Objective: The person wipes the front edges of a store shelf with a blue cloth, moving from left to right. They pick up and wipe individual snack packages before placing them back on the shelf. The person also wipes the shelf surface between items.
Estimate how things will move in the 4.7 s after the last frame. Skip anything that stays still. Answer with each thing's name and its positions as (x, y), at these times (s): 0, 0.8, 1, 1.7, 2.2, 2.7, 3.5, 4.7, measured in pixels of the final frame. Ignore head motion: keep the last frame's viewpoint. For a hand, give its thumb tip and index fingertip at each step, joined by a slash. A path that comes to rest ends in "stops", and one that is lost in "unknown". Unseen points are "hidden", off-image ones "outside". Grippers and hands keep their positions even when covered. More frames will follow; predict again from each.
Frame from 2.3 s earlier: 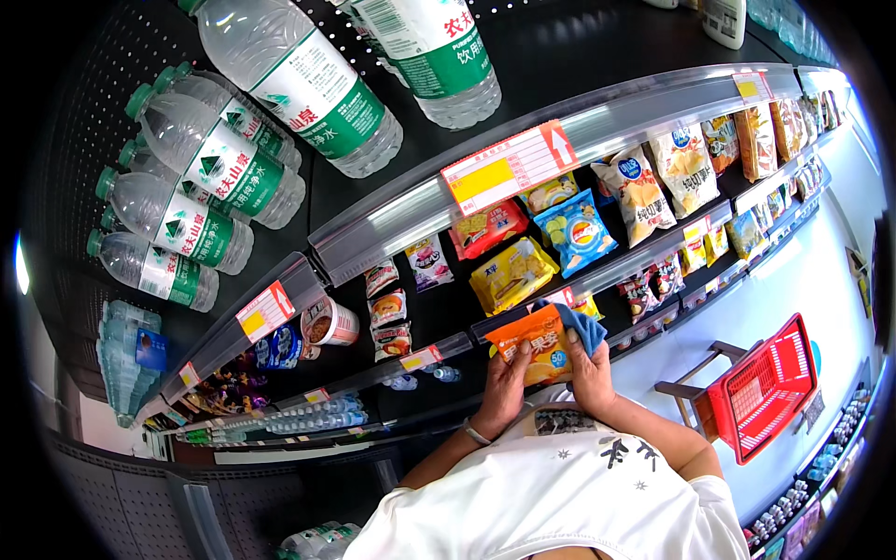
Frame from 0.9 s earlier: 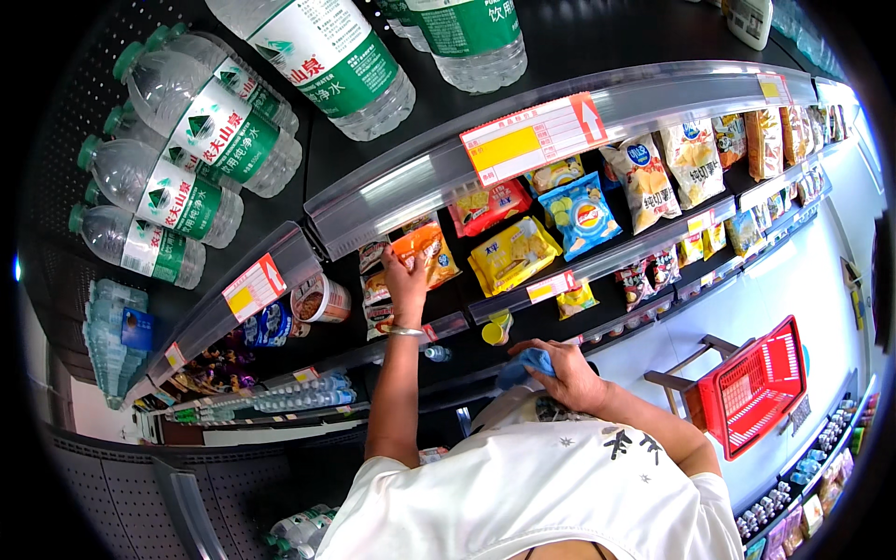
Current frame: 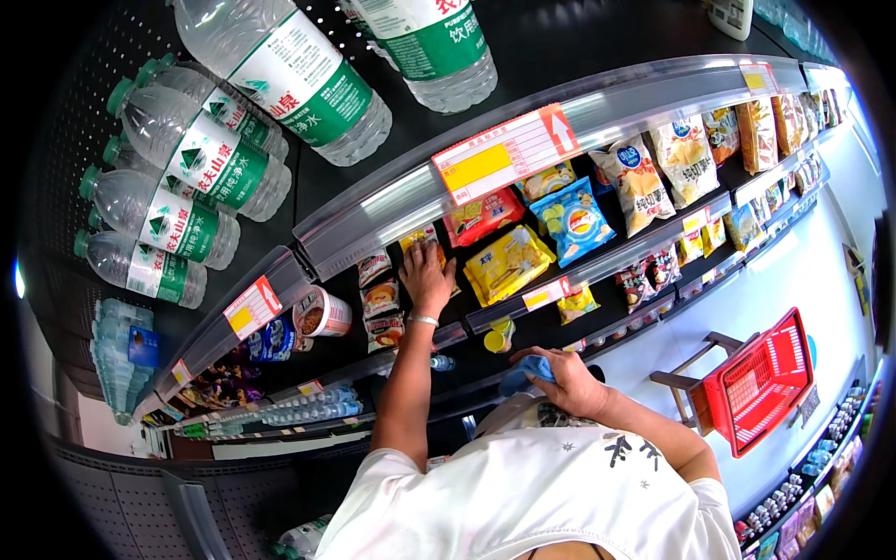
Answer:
blue cloth: (526, 374) (537, 380) (545, 379) (569, 378) (536, 348) (512, 346) (567, 341) (617, 260)
orange snack bag: (433, 272) (432, 291) stops
yellow cracker pack: (508, 265) (523, 256) (525, 253) (520, 257) (528, 256) (522, 257) (528, 250) (611, 304)
left hand: (452, 261)/(432, 241) (517, 277)/(499, 245) (519, 275)/(500, 243) (520, 279)/(498, 249) (520, 277)/(498, 249) (518, 275)/(497, 246) (533, 271)/(505, 231) (561, 287)/(582, 273)
right hand: (532, 375)/(519, 359) (540, 385)/(527, 369) (548, 386)/(537, 366) (574, 380)/(562, 365) (539, 358)/(537, 343) (513, 353)/(513, 345) (570, 362)/(570, 348) (610, 290)/(616, 241)

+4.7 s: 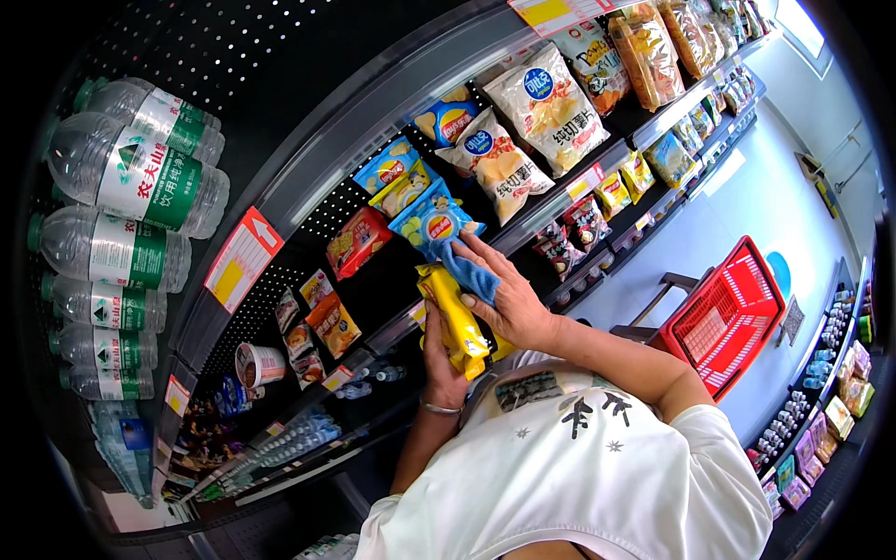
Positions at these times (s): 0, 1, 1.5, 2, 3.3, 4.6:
blue cloth: (465, 267) (453, 273) (492, 262) (467, 263) (460, 272) (463, 282)
yellow cracker pack: (454, 321) (421, 290) (465, 271) (455, 307) (467, 314) (431, 270)
left hand: (423, 304)/(450, 280) (379, 287)/(405, 259) (459, 280)/(433, 254) (425, 290)/(440, 273) (431, 289)/(458, 272) (425, 287)/(407, 261)
right hand: (465, 299)/(457, 249) (469, 319)/(455, 273) (476, 293)/(484, 237) (476, 291)/(465, 248) (467, 315)/(446, 268) (462, 315)/(458, 260)

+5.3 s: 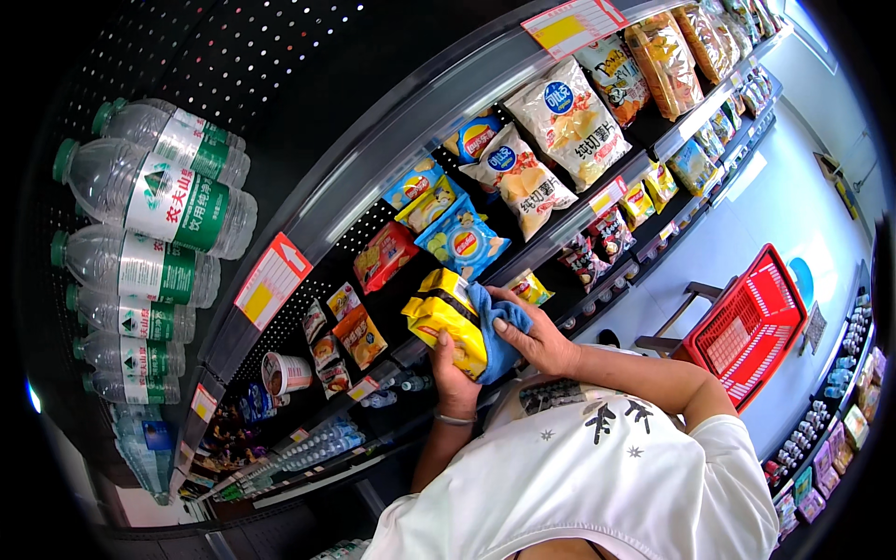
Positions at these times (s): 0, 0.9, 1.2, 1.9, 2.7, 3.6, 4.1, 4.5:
blue cloth: (498, 328) (480, 363) (480, 358) (486, 342) (484, 315) (482, 281) (466, 293) (485, 292)
yellow cracker pack: (447, 321) (392, 294) (390, 294) (399, 302) stops
red cracker pack: (385, 256) (385, 256) (385, 256) (397, 244) (384, 299) (488, 336) (426, 302) (462, 305)
left hand: (435, 333)/(448, 304) (426, 307)/(398, 266) (426, 311)/(400, 268) (409, 260)/(384, 227) (395, 299)/(359, 282) (461, 298)/(486, 281) (392, 302)/(425, 272) (445, 295)/(459, 276)
right hand: (496, 323)/(486, 292) (486, 370)/(478, 350) (487, 366)/(480, 347) (491, 356)/(490, 340) (487, 333)/(479, 299) (480, 316)/(473, 266) (472, 335)/(463, 280) (478, 334)/(483, 274)

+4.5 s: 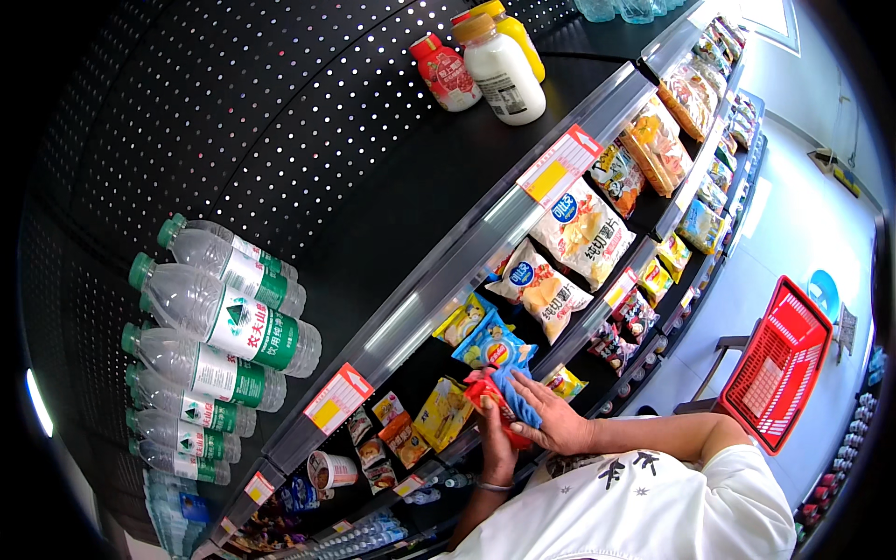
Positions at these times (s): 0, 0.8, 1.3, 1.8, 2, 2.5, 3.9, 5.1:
blue cloth: (517, 395) (522, 396) (517, 406) (516, 392) (511, 394) (506, 396) (507, 405) (536, 422)
red cracker pack: (497, 407) (515, 423) (494, 409) (498, 411) (500, 408) (495, 406) (507, 402) (479, 411)
left hand: (481, 400)/(493, 382) (484, 405)/(507, 386) (466, 408)/(483, 393) (468, 412)/(492, 391) (481, 405)/(499, 386) (479, 404)/(497, 385) (521, 437)/(499, 412) (490, 411)/(486, 398)
right hand: (512, 431)/(513, 379) (520, 423)/(514, 381) (519, 430)/(510, 390) (528, 423)/(509, 380) (526, 434)/(495, 399) (511, 432)/(489, 400) (524, 445)/(485, 424) (525, 409)/(516, 393)

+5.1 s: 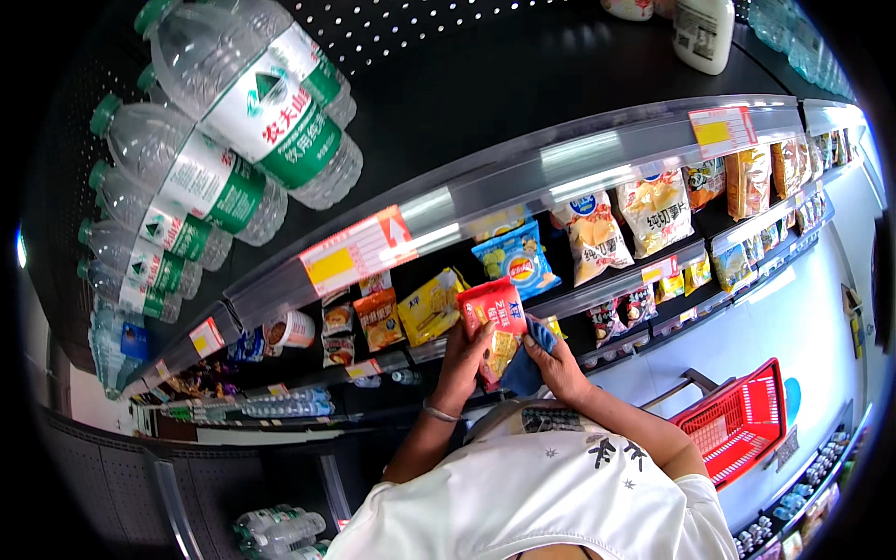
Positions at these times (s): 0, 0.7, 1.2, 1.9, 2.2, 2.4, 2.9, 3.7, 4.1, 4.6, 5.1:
blue cloth: (529, 360) (531, 366) (527, 365) (515, 374) (513, 373) (506, 377) (503, 377) (500, 376) (502, 382) (543, 383) (588, 385)
red cracker pack: (494, 326) (479, 342) (466, 344) (431, 253) (423, 261) (423, 261) (426, 258) stops
left hand: (488, 327)/(487, 311) (522, 360)/(482, 318) (498, 340)/(471, 295) (427, 258)/(424, 223) (446, 281)/(429, 252) (471, 311)/(454, 272) (450, 270)/(426, 237) (456, 278)/(439, 249) (464, 295)/(447, 265) (533, 339)/(531, 321) (534, 315)/(521, 295)
right hand: (526, 341)/(521, 319) (522, 364)/(530, 325) (525, 367)/(527, 330) (522, 381)/(520, 352) (521, 380)/(516, 353) (515, 383)/(508, 357) (511, 383)/(505, 358) (511, 383)/(503, 358) (508, 391)/(500, 367) (542, 389)/(531, 365) (589, 390)/(580, 368)

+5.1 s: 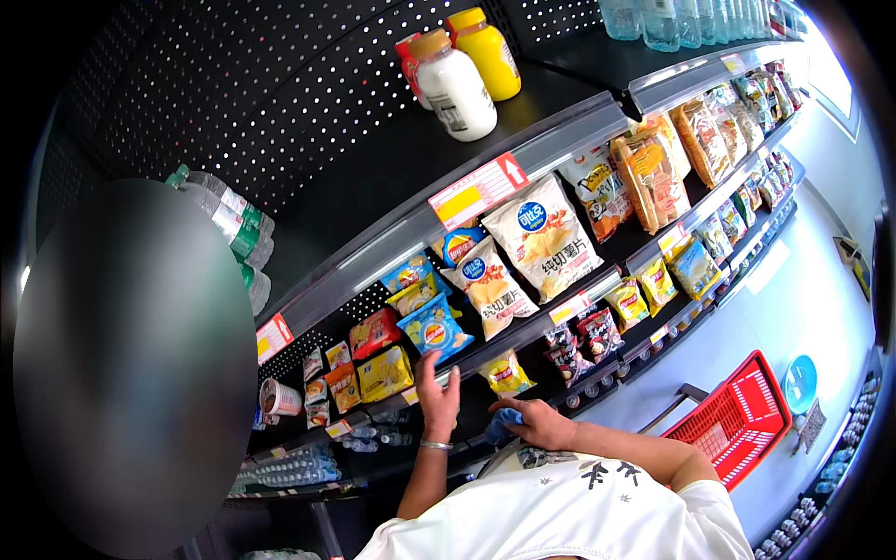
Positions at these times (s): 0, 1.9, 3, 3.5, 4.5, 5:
blue cloth: (504, 423) (480, 375) (490, 396) (473, 408) (476, 405) (474, 397)
light blue Lay's chip bag: (435, 330) (449, 386) (449, 384) (429, 353) (382, 340) (369, 350)
left hand: (454, 370)/(440, 355) (439, 391)/(442, 373) (439, 379)/(444, 369) (418, 348)/(421, 343) (371, 332)/(363, 327) (404, 330)/(369, 313)
right hand: (505, 427)/(494, 409) (463, 380)/(466, 355) (489, 378)/(477, 380) (482, 408)/(486, 392) (488, 381)/(485, 386) (484, 376)/(481, 381)

